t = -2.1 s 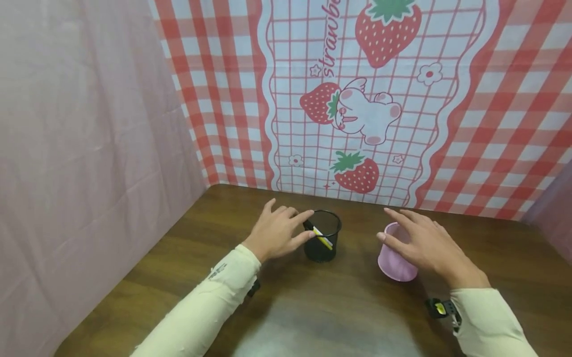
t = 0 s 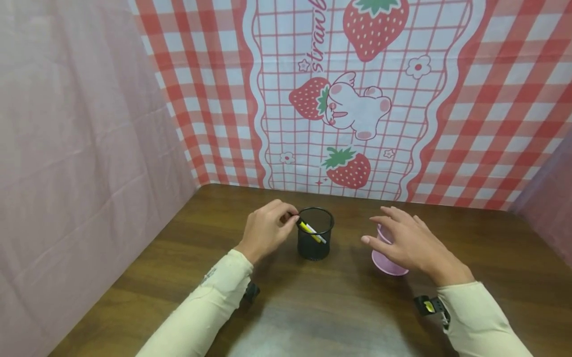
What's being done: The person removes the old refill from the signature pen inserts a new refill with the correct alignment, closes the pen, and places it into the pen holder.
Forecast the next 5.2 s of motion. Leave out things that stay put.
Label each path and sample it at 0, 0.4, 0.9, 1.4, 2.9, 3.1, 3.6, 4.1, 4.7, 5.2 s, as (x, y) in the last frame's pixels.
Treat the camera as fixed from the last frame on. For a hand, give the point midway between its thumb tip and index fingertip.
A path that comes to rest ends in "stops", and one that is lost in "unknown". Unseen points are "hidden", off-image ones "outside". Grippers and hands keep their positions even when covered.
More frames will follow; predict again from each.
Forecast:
yellow pen with black grip: (311, 232) (309, 225) (306, 218) (311, 216) (341, 244) (344, 247) (349, 249) (347, 248) stops
left hand: (302, 216) (298, 212) (294, 209) (297, 213) (325, 240) (328, 244) stops
right hand: (371, 229) (371, 230) (373, 229) (373, 225) (361, 237) (361, 239) (363, 240) (360, 243) (357, 247) (359, 255)

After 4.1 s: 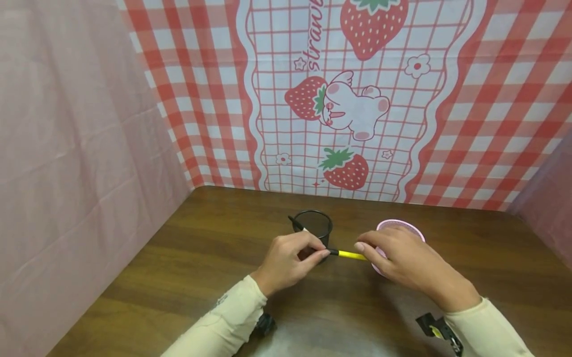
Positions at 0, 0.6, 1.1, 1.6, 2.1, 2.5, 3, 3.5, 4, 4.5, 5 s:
right hand: (359, 248) (356, 252) (359, 260) (362, 263) (361, 263) stops

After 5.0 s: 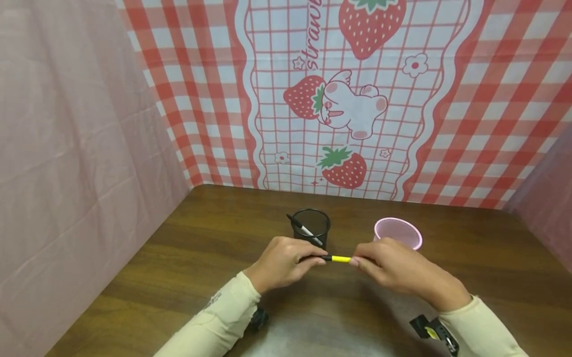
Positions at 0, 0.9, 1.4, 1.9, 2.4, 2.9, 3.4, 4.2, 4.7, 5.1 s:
left hand: (332, 258) (327, 262) (330, 261) (331, 259) (326, 259) (323, 257) (323, 259) (323, 263) stops

